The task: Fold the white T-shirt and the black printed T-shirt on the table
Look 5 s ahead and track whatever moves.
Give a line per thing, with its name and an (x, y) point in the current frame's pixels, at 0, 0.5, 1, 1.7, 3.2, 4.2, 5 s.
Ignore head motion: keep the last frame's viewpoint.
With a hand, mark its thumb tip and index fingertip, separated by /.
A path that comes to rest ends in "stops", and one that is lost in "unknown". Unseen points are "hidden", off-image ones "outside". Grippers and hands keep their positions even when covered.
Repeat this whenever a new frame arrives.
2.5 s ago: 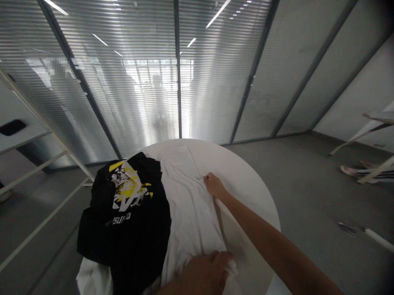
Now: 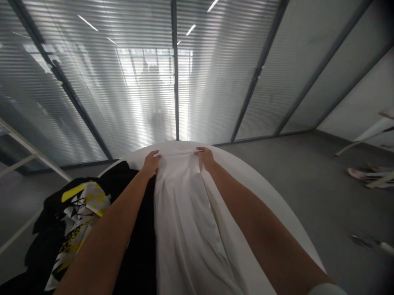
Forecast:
white T-shirt: (185, 213) (183, 208) (180, 207) (180, 203) (184, 220) (183, 223) (182, 223)
left hand: (162, 157)/(160, 152) (162, 159)/(158, 151) (161, 157)/(157, 149) (156, 153)/(156, 142) (156, 171)/(156, 168) (148, 174)/(148, 165) (149, 173)/(146, 175)
right hand: (194, 154)/(195, 150) (193, 150)/(195, 146) (180, 151)/(181, 152) (191, 148)/(191, 146) (197, 165)/(192, 162) (188, 162)/(183, 160) (194, 165)/(189, 165)

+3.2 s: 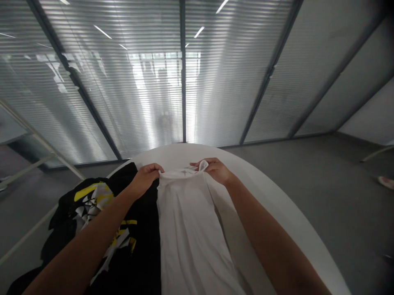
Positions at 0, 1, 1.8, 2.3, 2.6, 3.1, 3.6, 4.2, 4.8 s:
white T-shirt: (190, 225) (188, 228) (188, 228) (188, 230) (188, 232) (188, 229) (191, 230) (188, 232) (198, 226)
left hand: (162, 174)/(163, 171) (155, 177)/(154, 167) (156, 175)/(152, 177) (160, 178)/(158, 167) (164, 182)/(162, 167) (163, 185)/(164, 167) (164, 185)/(165, 172) (163, 175)/(160, 179) (171, 165)/(168, 160)
right hand: (204, 169)/(199, 166) (195, 165)/(190, 163) (201, 169)/(196, 168) (205, 173)/(204, 175) (192, 174)/(198, 169) (197, 166)/(197, 170) (196, 167)/(197, 167) (193, 173)/(196, 176) (216, 165)/(216, 161)

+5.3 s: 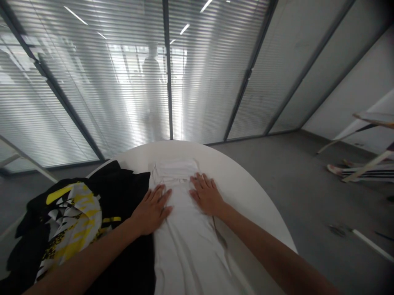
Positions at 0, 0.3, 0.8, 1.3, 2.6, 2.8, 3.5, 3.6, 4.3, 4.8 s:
white T-shirt: (183, 221) (186, 228) (187, 240) (187, 250) (180, 211) (182, 213) (182, 209) (181, 209) (181, 212) (183, 222)
left hand: (171, 206)/(171, 190) (165, 207)/(168, 192) (165, 237)/(164, 211) outside/(174, 270) unknown
right hand: (192, 191)/(191, 178) (201, 196)/(199, 183) (213, 231)/(206, 211) (223, 292)/(210, 256) (187, 166)/(191, 156) (189, 164)/(191, 157) (191, 163)/(194, 156) (192, 163)/(194, 158) (196, 155)/(194, 153) (197, 164)/(194, 156)

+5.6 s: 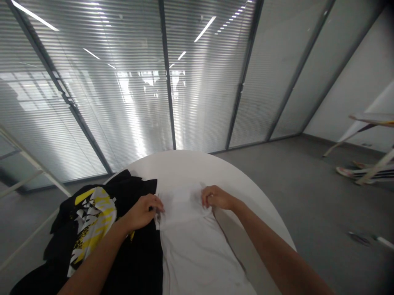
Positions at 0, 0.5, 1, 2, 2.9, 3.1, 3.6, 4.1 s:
white T-shirt: (192, 240) (191, 238) (189, 230) (190, 226) (190, 207) (190, 209) (188, 215) (190, 210)
left hand: (153, 212)/(164, 213) (174, 208)/(173, 193) (162, 198)/(160, 196) (161, 184)/(159, 183) (165, 201)/(163, 199) (161, 211)/(162, 213) (185, 209)/(184, 194) (169, 198)/(172, 192)
right hand: (206, 201)/(207, 207) (188, 205)/(184, 191) (199, 192)/(199, 184) (200, 180)/(202, 176) (216, 195)/(214, 192) (219, 205)/(217, 204) (189, 204)/(188, 192) (208, 194)/(208, 192)

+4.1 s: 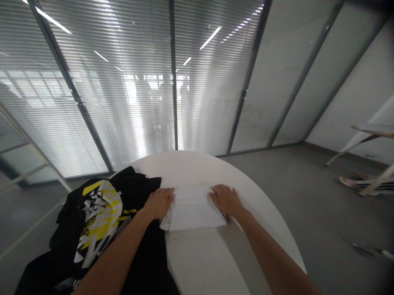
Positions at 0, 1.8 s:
white T-shirt: (193, 208) (246, 191)
left hand: (174, 195)/(176, 190) (162, 198)/(164, 192)
right hand: (212, 193)/(212, 191) (260, 190)/(266, 189)

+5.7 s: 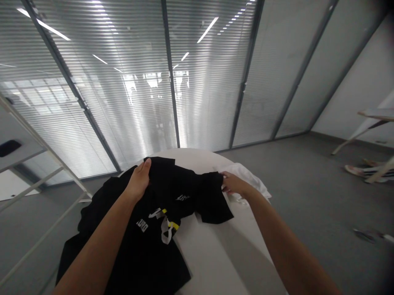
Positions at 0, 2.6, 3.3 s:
black printed T-shirt: (166, 209) (180, 200) (178, 202)
left hand: (151, 159)/(154, 166) (145, 164)/(143, 167) (137, 208)/(136, 219)
right hand: (221, 178)/(218, 176) (210, 157)/(208, 154) (215, 206)/(215, 212)

